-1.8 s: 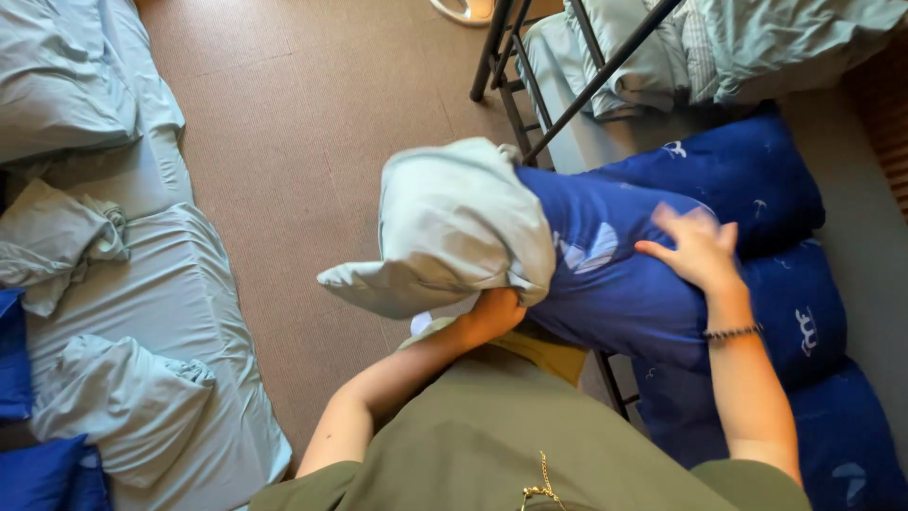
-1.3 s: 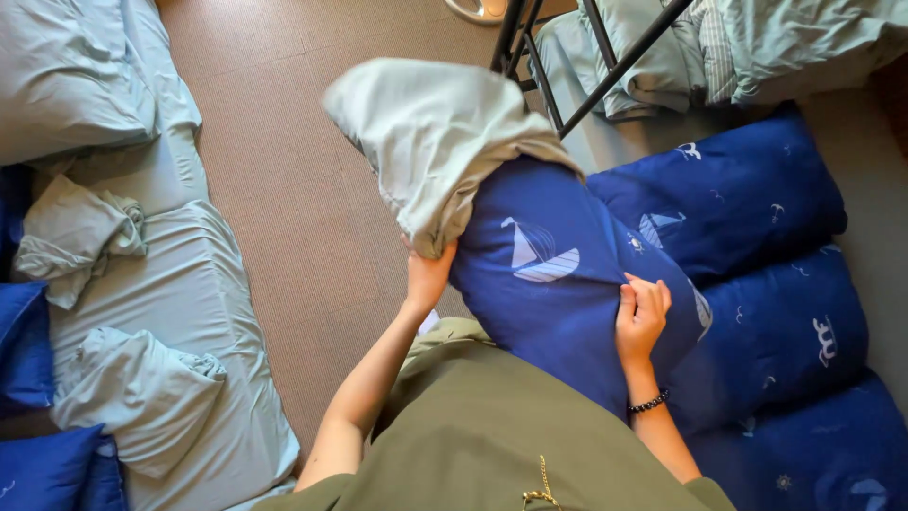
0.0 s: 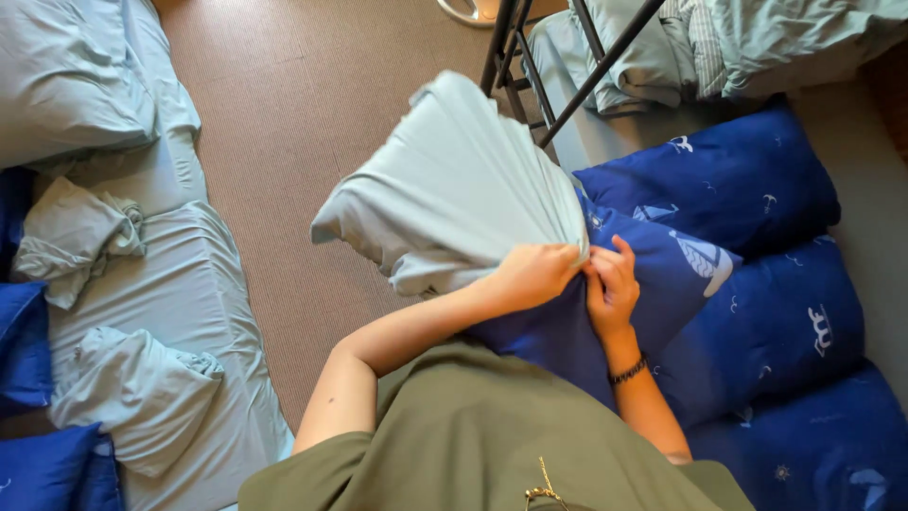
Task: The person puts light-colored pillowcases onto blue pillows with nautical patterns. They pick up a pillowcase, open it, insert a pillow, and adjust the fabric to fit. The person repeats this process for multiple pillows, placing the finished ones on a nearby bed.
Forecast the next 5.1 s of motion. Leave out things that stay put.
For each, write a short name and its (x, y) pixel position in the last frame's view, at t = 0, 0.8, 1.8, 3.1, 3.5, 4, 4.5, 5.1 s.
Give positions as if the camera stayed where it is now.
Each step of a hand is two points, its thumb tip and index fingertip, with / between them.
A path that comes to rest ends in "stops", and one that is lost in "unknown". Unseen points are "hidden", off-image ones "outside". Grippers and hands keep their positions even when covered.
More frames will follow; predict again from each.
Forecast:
blue nautical pillow: (610, 291) (575, 287) (563, 243) (503, 251) (486, 268) (487, 304) (490, 311) (491, 315)
pale gray-green pillowcase: (454, 192) (426, 221) (452, 157) (383, 137) (382, 144) (400, 199) (481, 185) (466, 240)
left hand: (566, 250)/(560, 249) (505, 198)/(498, 199) (476, 120)/(474, 110) (499, 153)/(508, 143) (501, 168)/(517, 145) (499, 209)/(505, 189) (421, 227)/(420, 210) (356, 279)/(356, 267)
right hand: (590, 261)/(592, 262) (683, 241)/(731, 231) (636, 281)/(676, 269) (514, 285)/(519, 257) (464, 346)/(425, 330) (516, 238)/(527, 194) (595, 245)/(599, 221) (597, 292)/(605, 279)

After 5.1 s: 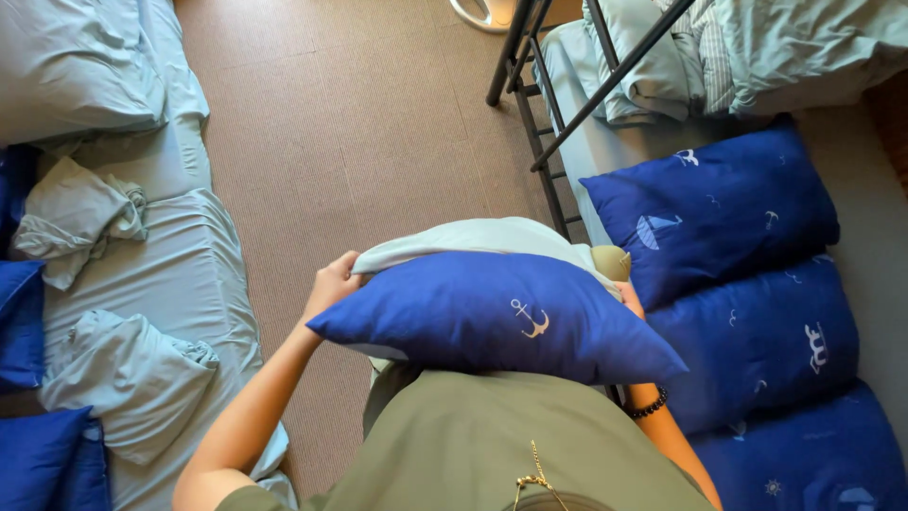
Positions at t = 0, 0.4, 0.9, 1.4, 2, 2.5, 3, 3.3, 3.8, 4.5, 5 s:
blue nautical pillow: (497, 315) (496, 268) (514, 175) (521, 228) (499, 247) (499, 191) (516, 154) (536, 151) (521, 174) (498, 219) hidden
pale gray-green pillowcase: (475, 238) (460, 204) (475, 266) (583, 276) (519, 315) (504, 281) (518, 252) (513, 252) (515, 250) (504, 273) (504, 246)
left hand: (362, 272)/(362, 261) (369, 257)/(378, 245) (351, 180)/(360, 167) (373, 245)/(398, 216) (351, 244)/(363, 219) (369, 241)/(365, 206) (392, 217)/(406, 220) (380, 218)/(398, 204) (482, 234)/(496, 193) (340, 259)/(326, 241) (365, 248)/(347, 237)
right hand: (604, 297)/(612, 284) (597, 247)/(604, 235) (649, 216)/(640, 198) (637, 234)/(628, 214) (632, 278)/(639, 272) (662, 210)/(651, 209) (701, 168)/(689, 174) (726, 176)/(717, 179) (678, 198)/(668, 200) (705, 248)/(718, 239) (685, 216)/(689, 205)

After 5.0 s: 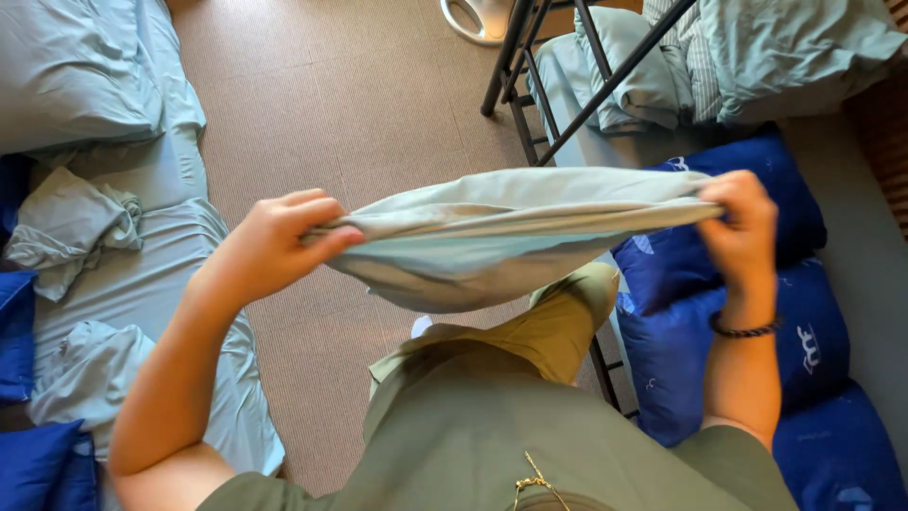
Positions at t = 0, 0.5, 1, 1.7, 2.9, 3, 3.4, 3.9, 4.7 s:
pale gray-green pillowcase: (504, 238) (503, 220) (458, 182) (446, 190) (428, 219) (401, 206) (288, 160) (137, 168) outside
left hand: (363, 241)/(345, 231) (340, 231)/(326, 223) (397, 218)/(390, 209) (342, 203)/(355, 233) (354, 322)/(367, 307) (341, 328)/(349, 309) (237, 298)/(247, 291) (123, 301)/(137, 295) outside
right hand: (683, 207)/(687, 197) (700, 166)/(717, 170) (560, 196)/(558, 186) (551, 214)/(544, 209) (541, 252)/(524, 252) (532, 240)/(514, 240) (435, 179)/(421, 184) (255, 119)/(249, 127) outside

